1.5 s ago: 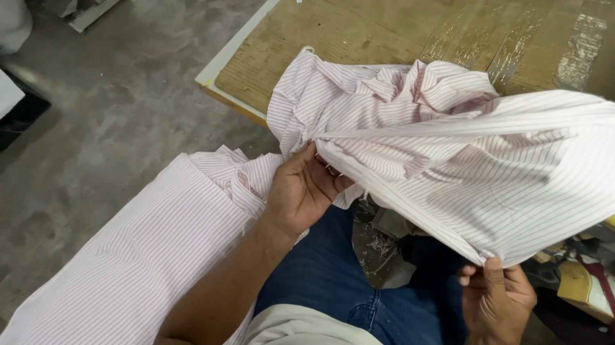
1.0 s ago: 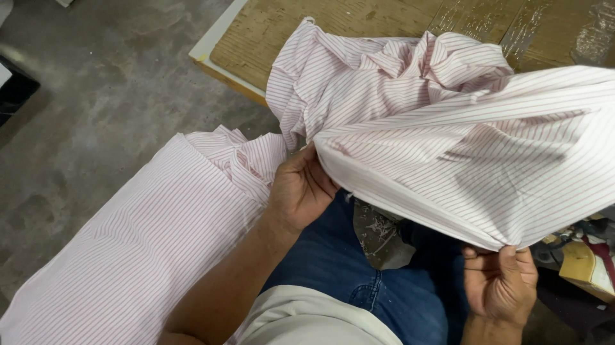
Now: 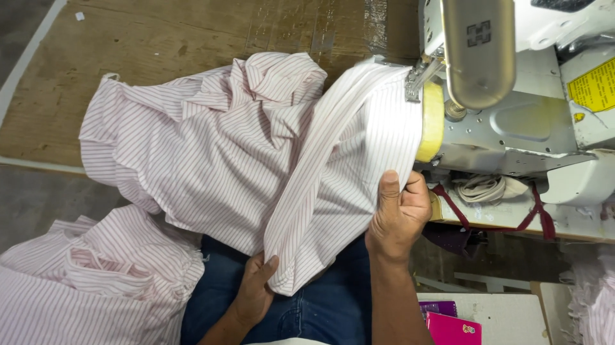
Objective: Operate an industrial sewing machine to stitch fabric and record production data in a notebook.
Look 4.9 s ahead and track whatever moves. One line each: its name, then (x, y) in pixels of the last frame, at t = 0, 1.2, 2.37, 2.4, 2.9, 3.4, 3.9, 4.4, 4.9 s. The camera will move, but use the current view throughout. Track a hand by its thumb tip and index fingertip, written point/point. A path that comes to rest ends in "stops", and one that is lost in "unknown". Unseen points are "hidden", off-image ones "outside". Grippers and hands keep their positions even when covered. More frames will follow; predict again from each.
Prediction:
pink striped shirt: (264, 153) (266, 139) (285, 133) (285, 133) (294, 150) (294, 146) (292, 134) (312, 139) (290, 130)
left hand: (277, 256)/(290, 239) (331, 245)/(308, 213) (130, 106)/(125, 86) (124, 123)/(123, 97) (305, 51)/(308, 56) (256, 89)/(271, 88) (273, 97)/(239, 78) (302, 53)/(310, 60) (188, 34)/(175, 44)
right hand: (391, 173)/(390, 173) (388, 169)/(393, 162) (389, 165)/(390, 162) (389, 164)/(390, 161) (392, 161)/(392, 163) (406, 160)/(393, 161) (386, 184)/(386, 170) (389, 170)/(390, 160) (392, 162)/(387, 160)

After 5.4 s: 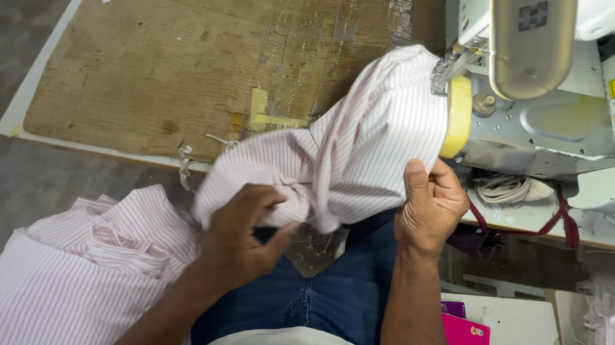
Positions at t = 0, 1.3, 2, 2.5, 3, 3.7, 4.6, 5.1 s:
pink striped shirt: (341, 153) (371, 141) (358, 134) (349, 121) (338, 111) (366, 116) (353, 138) (355, 132)
left hand: (297, 228)/(284, 200) (362, 131)/(326, 89) (344, 76)/(337, 80) (344, 12)/(334, 26) (335, 38)/outside (390, 133)/(387, 95) (403, 36)/(383, 1) (395, 106)/(423, 101)
right hand: (415, 163)/(420, 152) (417, 167)/(413, 154) (402, 172)/(406, 162) (411, 172)/(415, 160) (412, 167)/(413, 162) (409, 174)/(414, 162) (429, 162)/(420, 166) (437, 150)/(423, 163)

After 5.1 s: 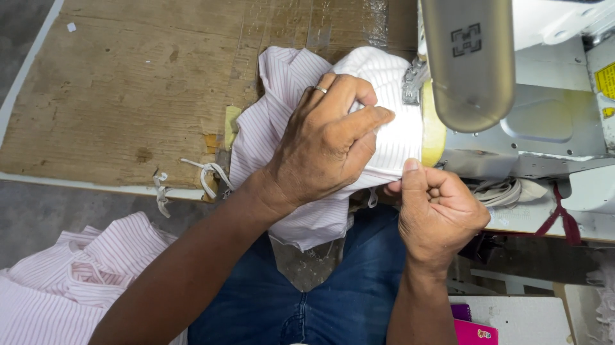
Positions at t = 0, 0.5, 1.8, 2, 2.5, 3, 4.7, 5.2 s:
pink striped shirt: (327, 149) (318, 155) (304, 166) (280, 177) outside (149, 331) (146, 327) outside
left hand: (363, 119)/(389, 113) (365, 109)/(385, 102) (312, 24)/(325, 15) (262, 42)/(268, 54) (179, 295)/(162, 297) outside (152, 328)/(141, 343) outside
right hand: (414, 159)/(402, 173) (415, 147)/(404, 173) (411, 252)/(406, 262) (390, 242)/(387, 240) (280, 257)/(286, 268) outside unknown

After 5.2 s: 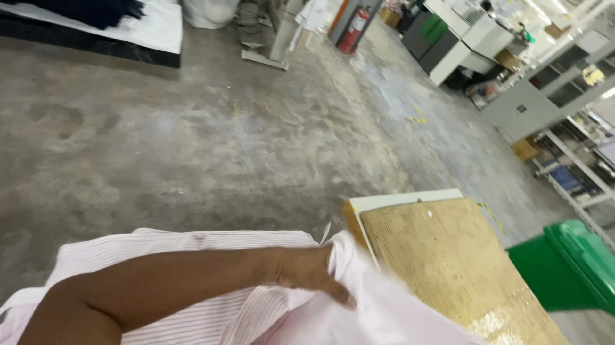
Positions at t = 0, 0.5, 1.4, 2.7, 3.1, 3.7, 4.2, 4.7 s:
pink striped shirt: (380, 307) (327, 249) (249, 344) (269, 337) (275, 332) (275, 330) (244, 315) (345, 335)
small white sticker: hidden hidden hidden hidden hidden outside (286, 311) outside
left hand: (357, 289)/(368, 272) (145, 290)/(208, 200) (126, 306)/(128, 299) (161, 342)/outside outside outside (159, 336)/(144, 321) outside

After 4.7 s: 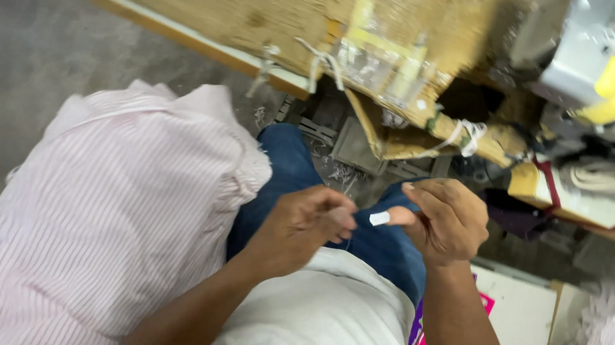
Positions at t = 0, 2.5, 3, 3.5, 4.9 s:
small white sticker: (380, 218) hidden outside hidden hidden

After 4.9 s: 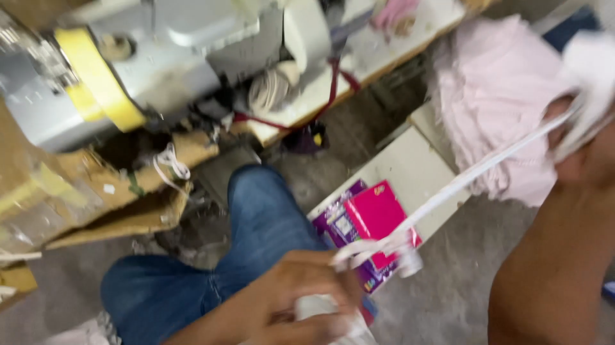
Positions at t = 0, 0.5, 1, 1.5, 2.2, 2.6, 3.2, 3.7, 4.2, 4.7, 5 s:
small white sticker: hidden outside hidden hidden hidden hidden hidden hidden hidden (240, 282) (219, 278)
long striped fabric strip: (452, 190) outside outside (146, 320) (146, 309) (140, 314) (139, 319) (141, 317) (147, 316) (148, 315) (176, 318)
white cloth tag with handwriting: (588, 81) (299, 260) (210, 259) (266, 258) (263, 253) (255, 255) (255, 259) (272, 252) (260, 231) (266, 239) (283, 235)
left hand: (350, 325)/(346, 327) outside outside (226, 266)/(226, 268) (245, 234)/(251, 233) (234, 235)/(240, 235) (229, 246)/(234, 245) (229, 257)/(234, 257) (237, 277)/(241, 271) (237, 286)/(241, 280) (214, 287)/(223, 283)
right hand: (593, 96)/(584, 113) (306, 253)/(305, 255) (209, 246)/(212, 237) (286, 262)/(283, 231) (276, 250)/(273, 240) (269, 235)/(279, 240) (271, 263)/(268, 238) (299, 237)/(303, 233) (254, 196)/(259, 200) (263, 205)/(267, 209) (280, 229)/(278, 214)

